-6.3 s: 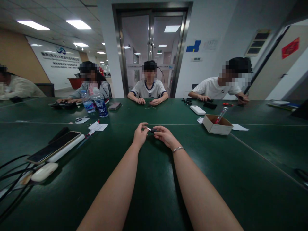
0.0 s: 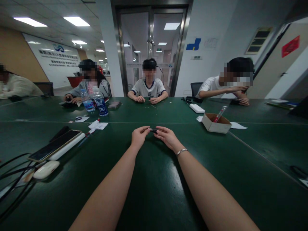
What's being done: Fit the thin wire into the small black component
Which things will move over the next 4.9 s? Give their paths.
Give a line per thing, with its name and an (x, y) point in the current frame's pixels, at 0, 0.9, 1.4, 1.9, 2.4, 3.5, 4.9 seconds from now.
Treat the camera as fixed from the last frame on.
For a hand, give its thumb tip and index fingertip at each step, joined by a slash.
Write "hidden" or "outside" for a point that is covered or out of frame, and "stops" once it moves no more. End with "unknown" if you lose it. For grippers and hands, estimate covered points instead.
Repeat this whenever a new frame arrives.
left hand: (150, 129)/(150, 126) (150, 127)/(148, 135) (150, 130)/(150, 131) (150, 130)/(149, 125) (149, 130)/(150, 127) stops

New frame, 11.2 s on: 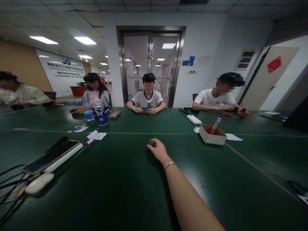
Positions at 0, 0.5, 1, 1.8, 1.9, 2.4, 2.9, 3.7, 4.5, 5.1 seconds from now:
right hand: (147, 145)/(149, 144) (148, 145)/(150, 144) (148, 147)/(149, 145) (149, 145)/(149, 143) (149, 146)/(149, 142) (151, 143)/(150, 139) stops

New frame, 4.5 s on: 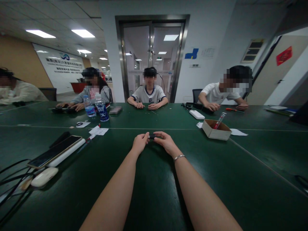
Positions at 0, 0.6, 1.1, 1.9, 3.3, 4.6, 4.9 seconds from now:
left hand: (148, 132)/(148, 141) (147, 132)/(146, 143) (147, 132)/(146, 143) (149, 132)/(149, 140) (151, 135)/(150, 139) (151, 135)/(150, 138) (149, 134)/(149, 134)

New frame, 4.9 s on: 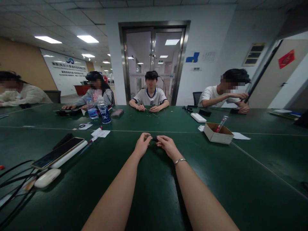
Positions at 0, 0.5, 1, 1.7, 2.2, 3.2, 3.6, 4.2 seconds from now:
right hand: (156, 137)/(157, 138) (156, 138)/(156, 138) (156, 138)/(156, 137) (156, 140)/(157, 137) (155, 140)/(157, 135) (154, 142)/(155, 137) (154, 142)/(155, 137) (152, 145)/(153, 138)

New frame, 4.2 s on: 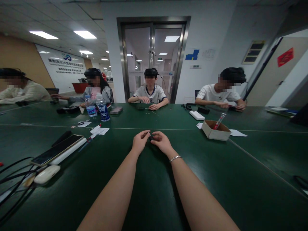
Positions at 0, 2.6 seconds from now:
left hand: (150, 135)/(150, 132) (152, 141)/(153, 138)

